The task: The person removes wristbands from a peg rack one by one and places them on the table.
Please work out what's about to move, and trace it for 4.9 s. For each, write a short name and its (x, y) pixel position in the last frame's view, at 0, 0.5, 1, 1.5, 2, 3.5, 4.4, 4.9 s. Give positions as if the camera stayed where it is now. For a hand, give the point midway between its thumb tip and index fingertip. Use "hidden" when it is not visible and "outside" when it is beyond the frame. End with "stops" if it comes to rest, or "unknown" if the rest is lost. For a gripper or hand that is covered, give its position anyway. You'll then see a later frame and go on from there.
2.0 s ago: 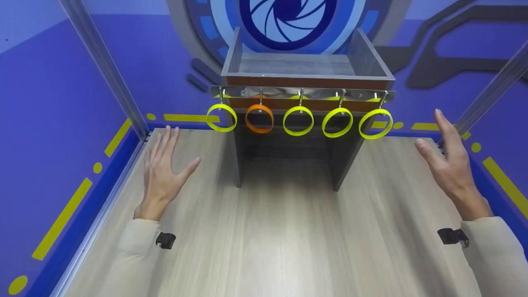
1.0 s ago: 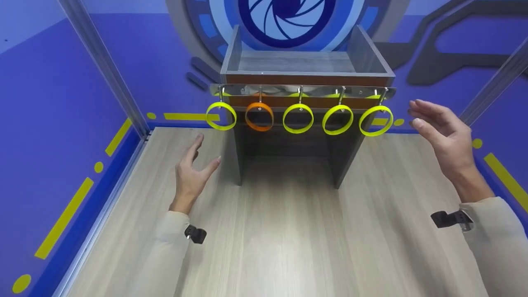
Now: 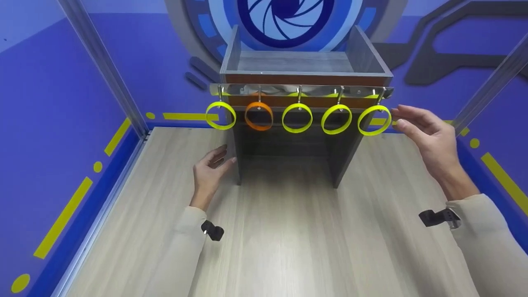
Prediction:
yellow wristband: (375, 120) (375, 120) (375, 120) (373, 120) (372, 121) (393, 143) (369, 168) (363, 174)
right hand: (399, 121) (393, 122) (393, 126) (389, 128) (388, 127) (410, 146) (384, 172) (377, 177)

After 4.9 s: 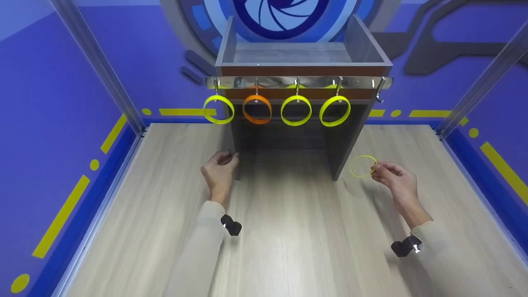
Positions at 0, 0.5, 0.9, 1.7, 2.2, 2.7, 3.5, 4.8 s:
yellow wristband: (363, 166) (358, 173) (354, 177) (352, 182) stops
right hand: (377, 169) (373, 176) (369, 179) (366, 182) (367, 185) (374, 174) (370, 153) (353, 125)

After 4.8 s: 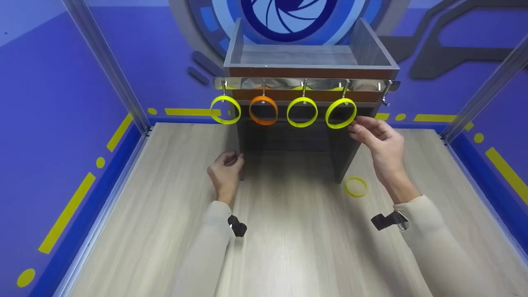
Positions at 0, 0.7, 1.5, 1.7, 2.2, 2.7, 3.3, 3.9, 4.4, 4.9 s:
yellow wristband: (341, 113) (340, 114) (342, 115) (342, 115) (345, 119) (356, 132) (373, 149) (385, 161) (386, 170) (383, 179)
right hand: (358, 128) (352, 126) (356, 124) (358, 121) (363, 123) (372, 136) (389, 153) (401, 166) (398, 175) (396, 183)

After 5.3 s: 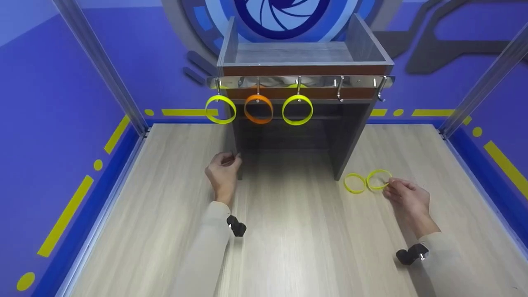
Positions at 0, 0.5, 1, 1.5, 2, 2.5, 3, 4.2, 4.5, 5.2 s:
right hand: (392, 183) (390, 188) (391, 187) (391, 176) (380, 162) (363, 150) (345, 140) (312, 121) (311, 120) (314, 114)

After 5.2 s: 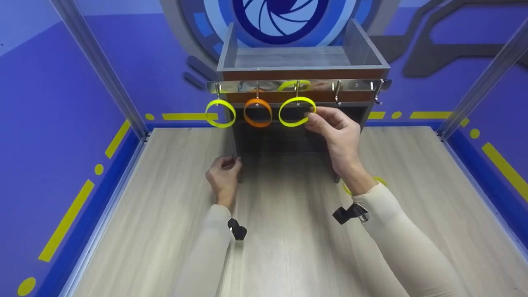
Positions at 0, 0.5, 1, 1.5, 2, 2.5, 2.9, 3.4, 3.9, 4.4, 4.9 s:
yellow wristband: (297, 111) (302, 118) (314, 128) (330, 135) (342, 142) (354, 148) (367, 150) (381, 154) (389, 158) (396, 163) (402, 171)
right hand: (313, 118) (318, 124) (330, 134) (344, 141) (356, 148) (368, 155) (381, 157) (393, 161) (401, 166) (407, 171) (413, 178)

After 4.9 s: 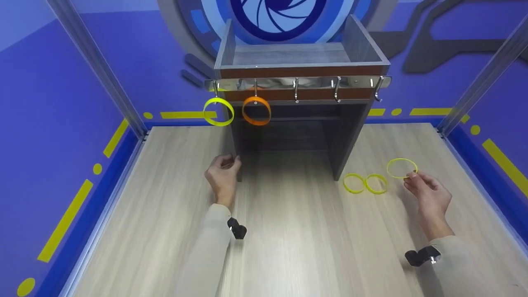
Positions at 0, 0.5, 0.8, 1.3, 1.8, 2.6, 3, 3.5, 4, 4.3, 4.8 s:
yellow wristband: (402, 168) (403, 175) (403, 182) stops
right hand: (413, 175) (415, 183) (414, 187) (415, 191) (416, 180) (388, 154) (375, 150) (353, 146) (332, 144) (323, 141) (310, 136)

